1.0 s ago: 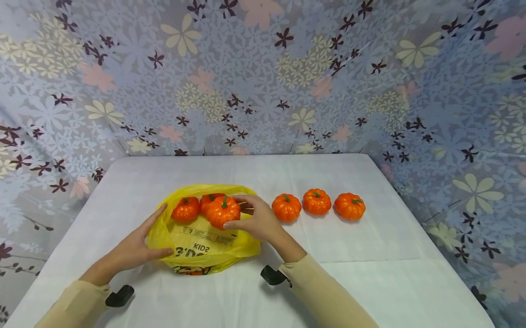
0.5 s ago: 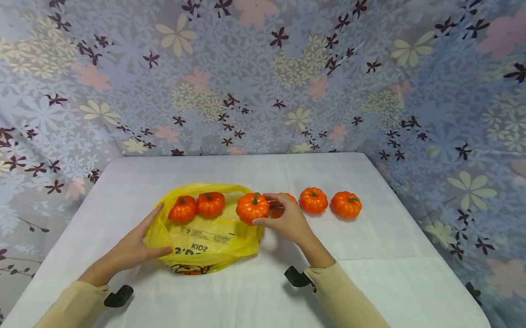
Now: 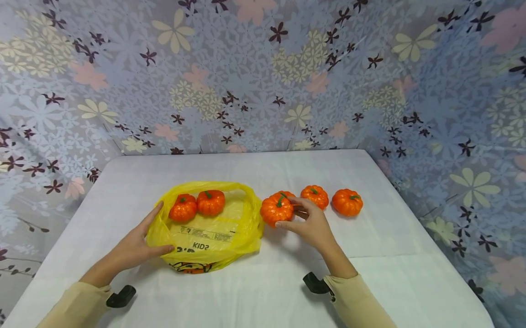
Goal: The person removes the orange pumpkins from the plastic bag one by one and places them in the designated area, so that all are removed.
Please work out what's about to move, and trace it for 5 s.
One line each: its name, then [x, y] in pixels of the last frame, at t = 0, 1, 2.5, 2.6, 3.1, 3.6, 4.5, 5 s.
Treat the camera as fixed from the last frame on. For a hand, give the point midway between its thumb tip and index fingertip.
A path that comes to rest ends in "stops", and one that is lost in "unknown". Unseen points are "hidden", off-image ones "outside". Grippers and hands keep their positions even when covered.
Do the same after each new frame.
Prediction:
small orange pumpkin: [277, 210] [329, 223] [358, 234] stops
right hand: [288, 210] [342, 221] [369, 233] [370, 233] [383, 214] [378, 204] [307, 200] [279, 204]

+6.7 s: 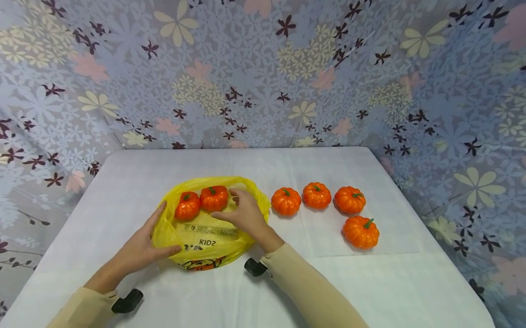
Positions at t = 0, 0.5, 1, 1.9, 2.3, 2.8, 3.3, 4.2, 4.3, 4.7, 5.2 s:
small orange pumpkin: [214, 199] [214, 199] [215, 199] [222, 198] [237, 192] [260, 194] [289, 205] [323, 226] [323, 226] [324, 230] [325, 230]
right hand: [227, 201] [226, 201] [227, 200] [235, 200] [252, 195] [275, 198] [304, 210] [334, 231] [334, 231] [336, 233] [341, 232]

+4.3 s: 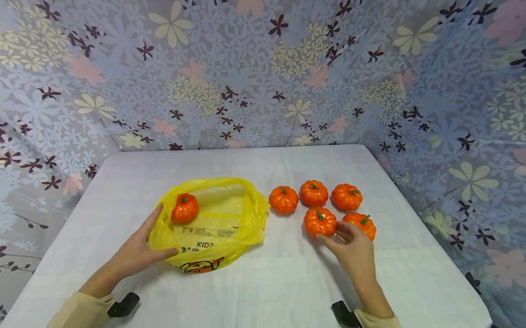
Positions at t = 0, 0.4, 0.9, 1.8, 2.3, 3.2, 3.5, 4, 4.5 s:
right hand: [331, 228] [333, 230] [338, 228] [298, 210] [261, 202] [221, 207] unknown

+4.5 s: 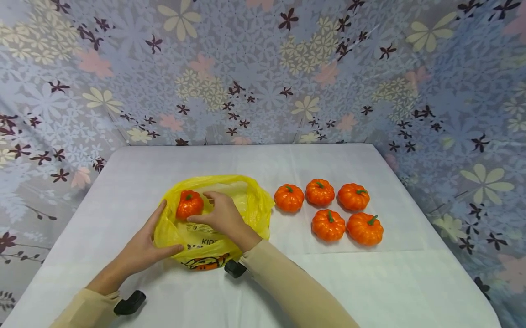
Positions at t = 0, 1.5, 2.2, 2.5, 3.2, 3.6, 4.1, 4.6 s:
small orange pumpkin: [190, 205] [192, 210] [214, 200] [233, 196] [279, 204] [290, 220] [293, 226] [294, 227]
right hand: [203, 205] [203, 212] [227, 202] [246, 200] [292, 211] [301, 226] [304, 234] [305, 234]

